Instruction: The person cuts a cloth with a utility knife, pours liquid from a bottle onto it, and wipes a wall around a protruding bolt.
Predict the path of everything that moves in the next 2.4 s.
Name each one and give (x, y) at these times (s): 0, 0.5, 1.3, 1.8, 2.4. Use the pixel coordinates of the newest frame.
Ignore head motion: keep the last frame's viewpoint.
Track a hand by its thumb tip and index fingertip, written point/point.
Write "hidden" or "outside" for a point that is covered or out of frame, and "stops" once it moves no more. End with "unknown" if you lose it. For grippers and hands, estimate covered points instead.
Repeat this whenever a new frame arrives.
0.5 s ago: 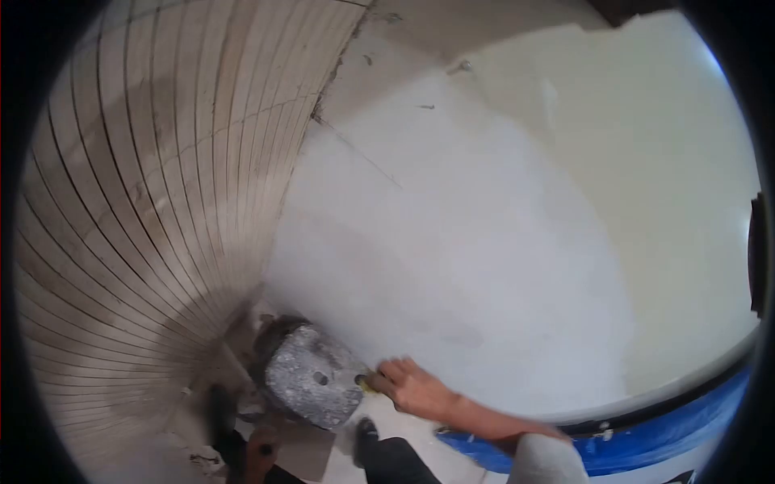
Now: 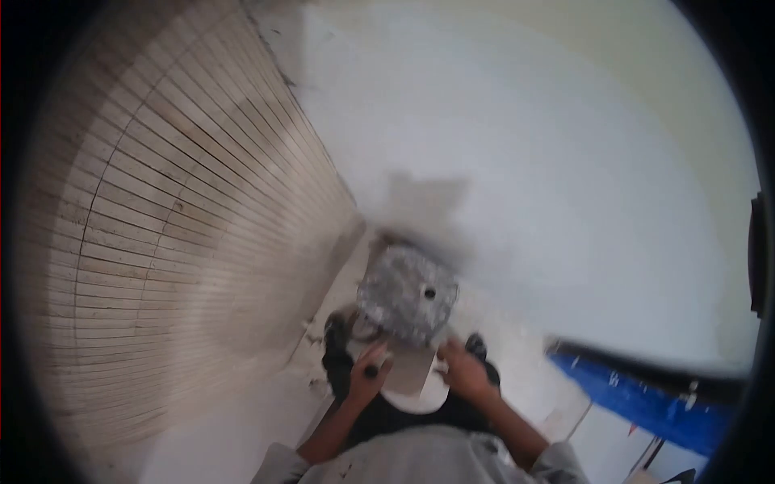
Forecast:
wide metal scraper with black handle: (402, 370) (427, 365) (410, 350) stops
left hand: (391, 361)/(386, 345) (454, 363)/(449, 324) (364, 384)/(359, 375) (348, 372)/(350, 358) (385, 365)/(379, 363)
right hand: (435, 375)/(441, 358) (433, 363)/(440, 332) (411, 329)/(416, 305) (434, 325)/(437, 321) (598, 308)/(583, 323)

